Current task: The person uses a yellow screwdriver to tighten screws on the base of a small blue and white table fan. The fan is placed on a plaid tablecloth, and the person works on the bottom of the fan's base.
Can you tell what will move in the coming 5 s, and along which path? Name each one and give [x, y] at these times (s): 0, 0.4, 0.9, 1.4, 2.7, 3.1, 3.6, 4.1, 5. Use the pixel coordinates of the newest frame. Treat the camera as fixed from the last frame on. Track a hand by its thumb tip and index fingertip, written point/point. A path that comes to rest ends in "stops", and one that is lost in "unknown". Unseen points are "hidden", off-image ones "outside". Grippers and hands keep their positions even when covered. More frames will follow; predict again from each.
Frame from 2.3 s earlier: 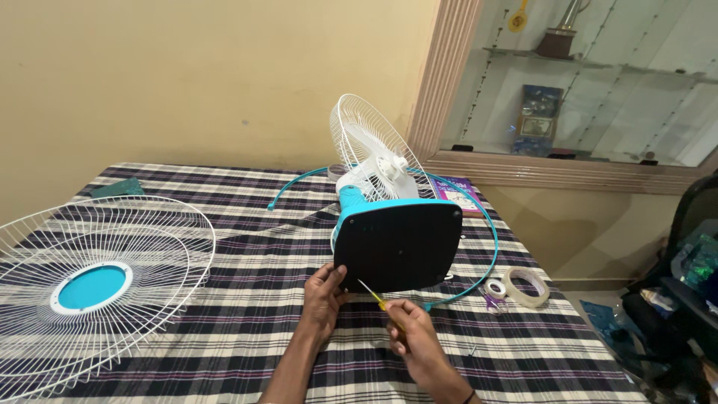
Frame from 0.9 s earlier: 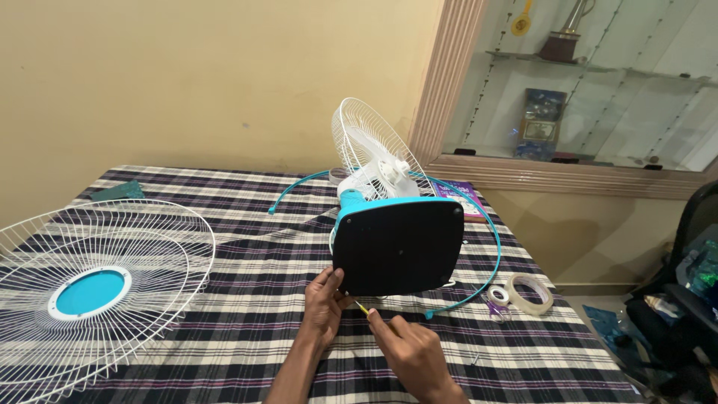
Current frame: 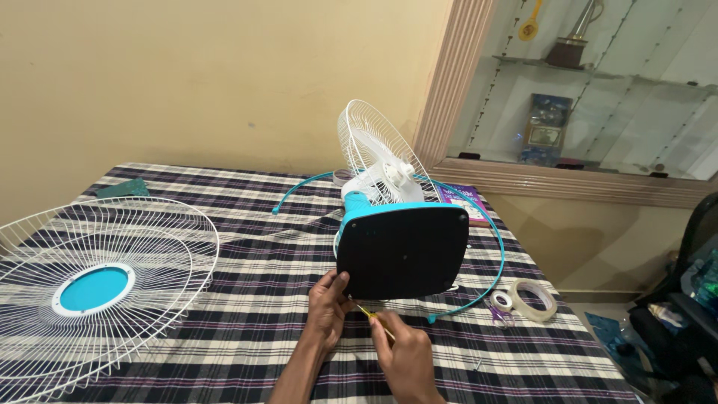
right hand: [374, 322]/[375, 318] [386, 321]/[375, 331] [387, 322]/[388, 305] [380, 330]/[382, 314] [379, 323]/[364, 337] [392, 321]/[370, 332] [383, 329]/[387, 317] [384, 322]/[387, 313] [395, 320]/[379, 332]

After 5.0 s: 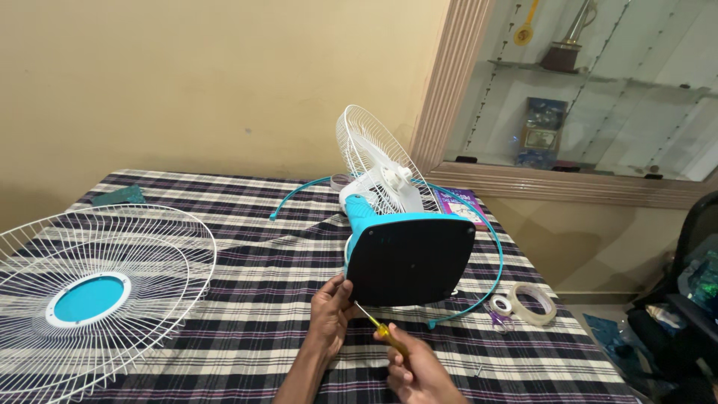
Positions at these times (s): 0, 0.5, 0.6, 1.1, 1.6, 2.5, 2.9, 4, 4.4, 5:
right hand: [394, 325]/[379, 337] [385, 333]/[386, 317] [386, 332]/[386, 317] [385, 333]/[386, 317] [385, 332]/[385, 316] [384, 325]/[381, 330] [393, 324]/[385, 326] [387, 333]/[383, 315] stops

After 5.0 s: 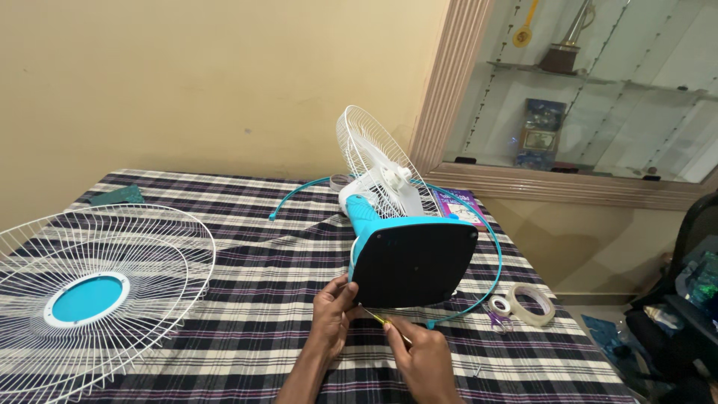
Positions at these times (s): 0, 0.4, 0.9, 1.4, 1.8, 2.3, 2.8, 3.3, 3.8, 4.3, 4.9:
right hand: [390, 330]/[387, 317] [389, 322]/[388, 325] [392, 332]/[372, 343] [389, 329]/[388, 322] [396, 329]/[396, 310] [387, 334]/[391, 317] [386, 335]/[389, 317] [384, 333]/[389, 318] [377, 331]/[379, 327] [396, 327]/[384, 339] [393, 331]/[392, 316]

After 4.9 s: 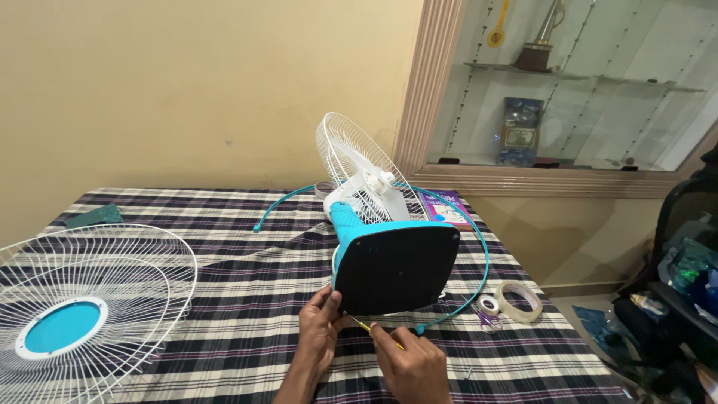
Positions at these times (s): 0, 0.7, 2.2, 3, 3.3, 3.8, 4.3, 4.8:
yellow screwdriver: [372, 331] [368, 331] [379, 324] [356, 317] stops
left hand: [338, 291]/[345, 287] [340, 292]/[345, 287] [320, 276]/[334, 278] [318, 271]/[331, 273] [319, 272]/[330, 275] [319, 274]/[332, 277] [317, 276]/[331, 276] [319, 278]/[332, 282]
right hand: [379, 340]/[377, 325] [376, 344]/[373, 326] [380, 331]/[383, 318] [358, 325]/[360, 312] stops

